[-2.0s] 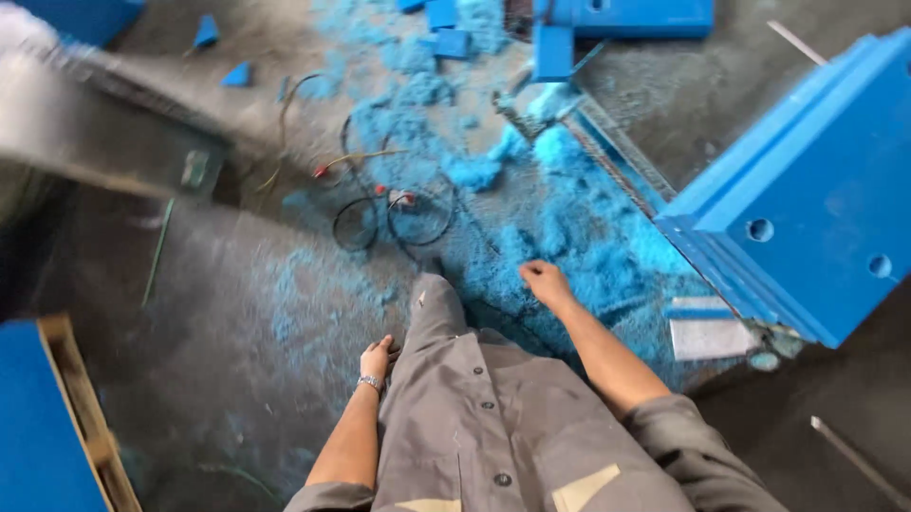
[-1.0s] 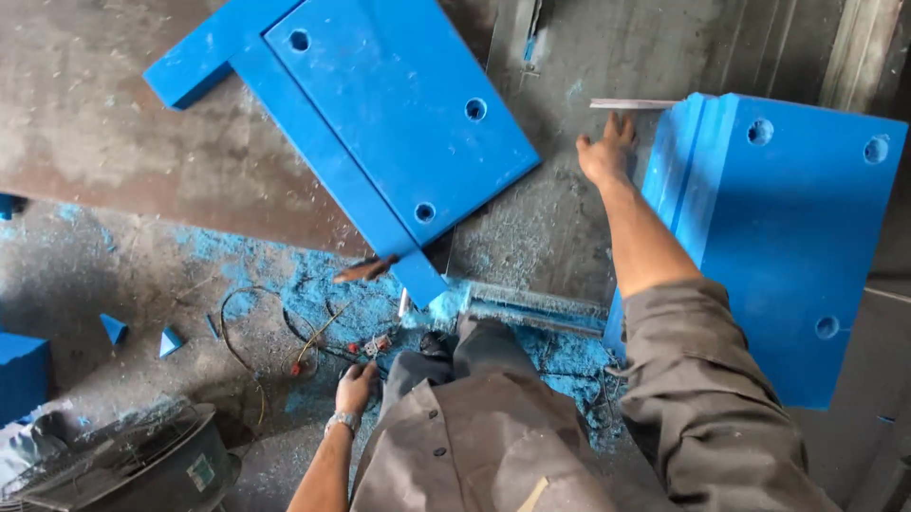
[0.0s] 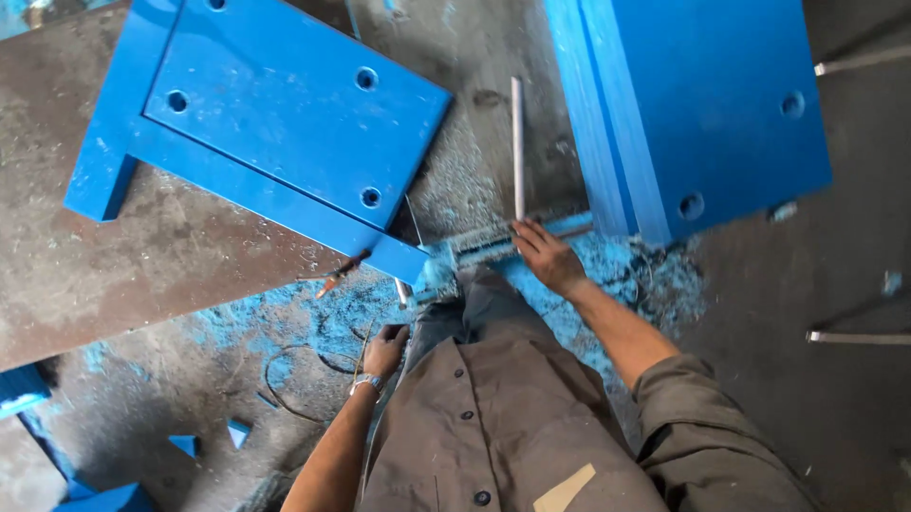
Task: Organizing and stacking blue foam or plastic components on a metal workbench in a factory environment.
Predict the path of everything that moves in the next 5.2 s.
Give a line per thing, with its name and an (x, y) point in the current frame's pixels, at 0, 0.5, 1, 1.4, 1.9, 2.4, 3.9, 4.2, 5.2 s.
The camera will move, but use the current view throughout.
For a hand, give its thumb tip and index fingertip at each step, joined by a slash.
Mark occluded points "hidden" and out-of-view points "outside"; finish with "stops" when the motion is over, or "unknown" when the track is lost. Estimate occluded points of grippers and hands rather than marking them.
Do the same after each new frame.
thin pale metal strip: (518, 149) (645, 274) (767, 274) (860, 135) (895, 95) hidden hidden hidden hidden
blue plastic plate with four holes: (292, 102) (292, 102) (292, 102) (292, 102) (292, 102) (292, 102) (292, 102) (328, 97) (351, 99)
blue T-shaped guide with clamps: (199, 171) (199, 171) (199, 171) (199, 171) (199, 171) (199, 171) (199, 171) (229, 169) (239, 164)
left hand: (406, 327)/(403, 327) (574, 308)/(569, 298) (792, 199)/(807, 175) (774, 189)/(790, 159) (781, 201)/(802, 170) (710, 304)/(713, 277) (136, 143)/(105, 121) (156, 85)/(94, 36) (162, 83)/(95, 26)
right hand: (524, 249)/(518, 237) (649, 321)/(647, 319) (682, 311)/(677, 312) (704, 219)/(703, 221) (635, 260)/(635, 266) (597, 309)/(593, 290) (241, 239)/(255, 196) (287, 218)/(313, 158) (296, 215)/(314, 151)

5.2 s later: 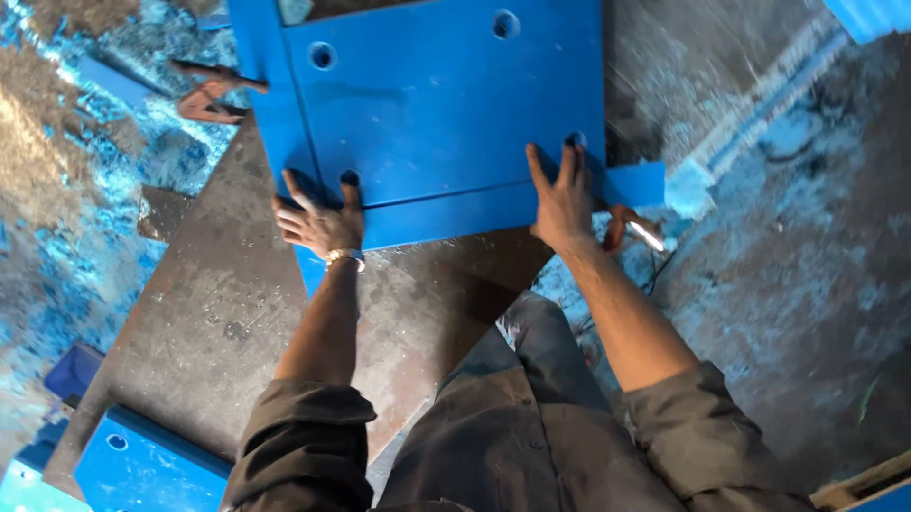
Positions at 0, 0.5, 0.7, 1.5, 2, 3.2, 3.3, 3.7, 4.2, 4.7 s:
blue plastic plate with four holes: (448, 97) (418, 97) stops
red plug with green-taped cord: (616, 333) (616, 333) (616, 333) (599, 349) (625, 361) (618, 342) (619, 341) (627, 318) (627, 318) hidden
left hand: (351, 185)/(282, 172) (690, 418)/(693, 406) (752, 463)/(747, 455) (733, 386)/(730, 380) (729, 380)/(724, 374) (729, 385)/(724, 378) (729, 385)/(723, 379) (717, 403)/(712, 398) (704, 444)/(696, 438) (428, 323)/(416, 319)
right hand: (535, 225)/(534, 147) (675, 435)/(676, 419) (711, 454)/(708, 452) (678, 359)/(686, 364) (706, 368)/(711, 370) (686, 359)/(700, 364) (686, 359)/(700, 364) (679, 376)/(684, 380) (693, 431)/(693, 425) (572, 381)/(574, 357)

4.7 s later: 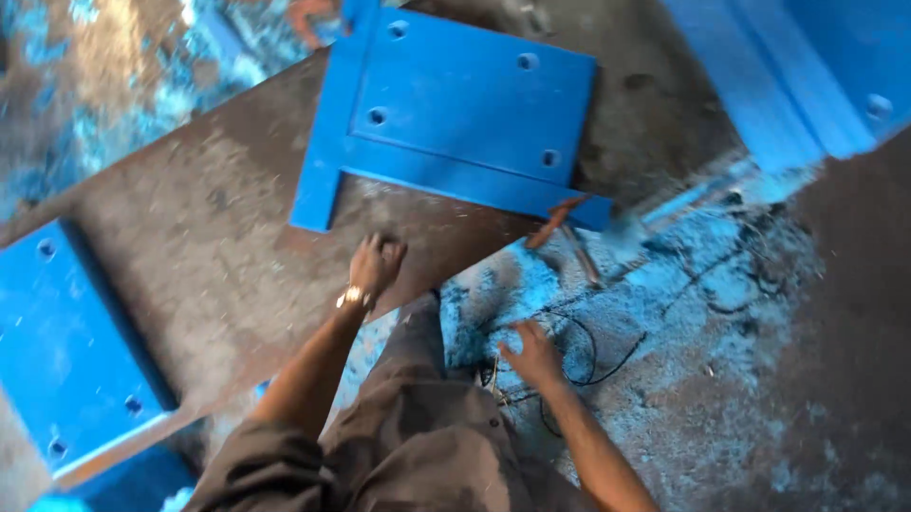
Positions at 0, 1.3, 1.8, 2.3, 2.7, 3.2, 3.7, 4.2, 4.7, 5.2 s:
blue plastic plate with four holes: (470, 97) (489, 131) (488, 122) (486, 119) (485, 116) (486, 110) (486, 105) (485, 98) (485, 92) (487, 85)
sliding metal saw table: (242, 256) (273, 135) (282, 139) (284, 141) (286, 140) (286, 140) (287, 140) (289, 140) (294, 141) (297, 142)
blue T-shaped guide with clamps: (406, 168) (425, 210) (426, 202) (423, 200) (422, 196) (423, 191) (423, 185) (423, 177) (424, 170) (426, 163)
left hand: (405, 245)/(396, 242) (389, 114)/(344, 89) (390, 112)/(344, 87) (390, 116)/(345, 89) (391, 114)/(346, 89) stops
right hand: (504, 345)/(513, 327) (516, 210)/(542, 147) (518, 208)/(542, 147) (523, 209)/(543, 149) (525, 207)/(544, 149) (521, 208)/(544, 149) (525, 207)/(545, 148) (525, 206)/(545, 148) (534, 198)/(547, 147) (535, 196)/(548, 147)

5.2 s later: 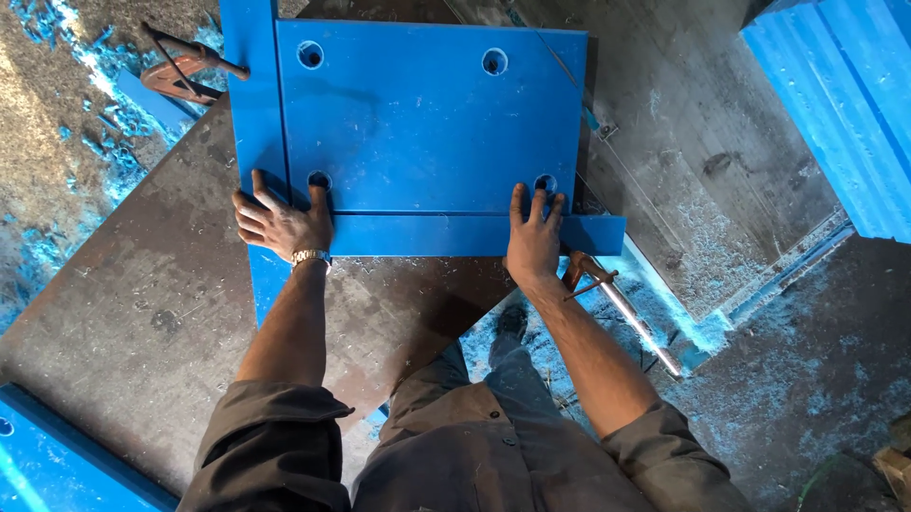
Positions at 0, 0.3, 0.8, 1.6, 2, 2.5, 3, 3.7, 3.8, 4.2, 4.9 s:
blue plastic plate with four holes: (427, 119) (424, 122) (427, 137) (453, 163) stops
sliding metal saw table: (202, 306) (203, 306) (200, 308) (245, 349) stops
blue T-shaped guide with clamps: (377, 235) (376, 237) (377, 238) (399, 258) stops
left hand: (318, 181)/(249, 173) (317, 183)/(249, 174) (316, 194)/(255, 185) (483, 370)/(459, 351) (639, 456)/(633, 449) (648, 418)/(655, 409) (652, 405)/(657, 404) (645, 395)/(650, 396) (645, 402)/(653, 399) (621, 444)/(617, 434) (553, 464)/(540, 454)
right hand: (517, 242)/(522, 184) (518, 236)/(521, 184) (507, 225)/(514, 183) (598, 499)/(604, 487) outside (648, 446)/(650, 448) (641, 412)/(650, 417) (635, 412)/(642, 418) (628, 420)/(634, 422) (579, 471)/(576, 472) (642, 510)/outside

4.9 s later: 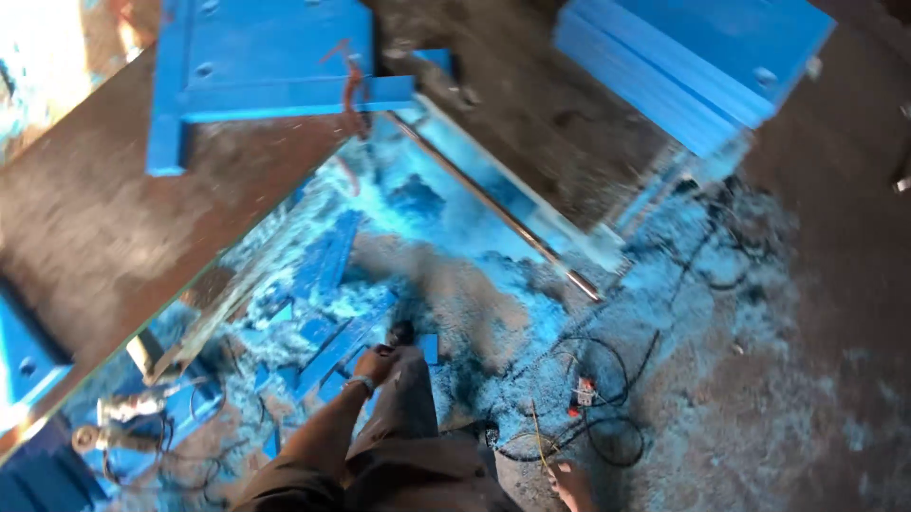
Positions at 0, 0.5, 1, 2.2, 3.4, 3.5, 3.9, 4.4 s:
blue plastic plate with four holes: (278, 31) (278, 31) (278, 31) (280, 40) outside outside (45, 282) outside
left hand: (401, 353)/(393, 352) (278, 332)/(281, 338) (234, 233)/(241, 237) (185, 86)/(194, 103) outside outside outside outside
right hand: (544, 457)/(542, 467) (414, 354)/(422, 350) (192, 101)/(198, 87) outside unknown

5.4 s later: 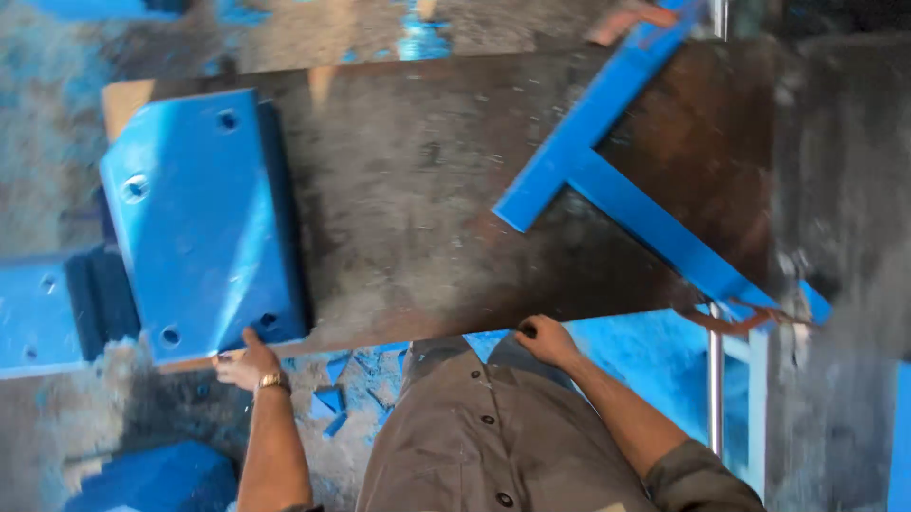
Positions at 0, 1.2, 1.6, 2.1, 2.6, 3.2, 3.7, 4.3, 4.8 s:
sliding metal saw table: (448, 199) (473, 200) (481, 182) (483, 174) (491, 188) (491, 178) (514, 161) stops
blue T-shaped guide with clamps: (633, 213) (633, 213) (629, 189) (633, 185) (639, 188) (623, 188) (634, 196) stops
triangular blue plastic offcut: (816, 303) (813, 291) (858, 289) (670, 367) hidden hidden hidden hidden hidden
left hand: (251, 327)/(217, 345) (643, 298)/(623, 241) (650, 299)/(623, 244) (647, 299)/(621, 246) (646, 301)/(620, 246) (625, 294)/(604, 249) (631, 293)/(609, 256) (895, 231)/(865, 225) outside/(860, 206)
right hand: (515, 332)/(521, 323) (822, 294)/(847, 299) (839, 298)/(874, 283) (686, 384)/(685, 366) (746, 424)/(747, 415) outside outside outside outside

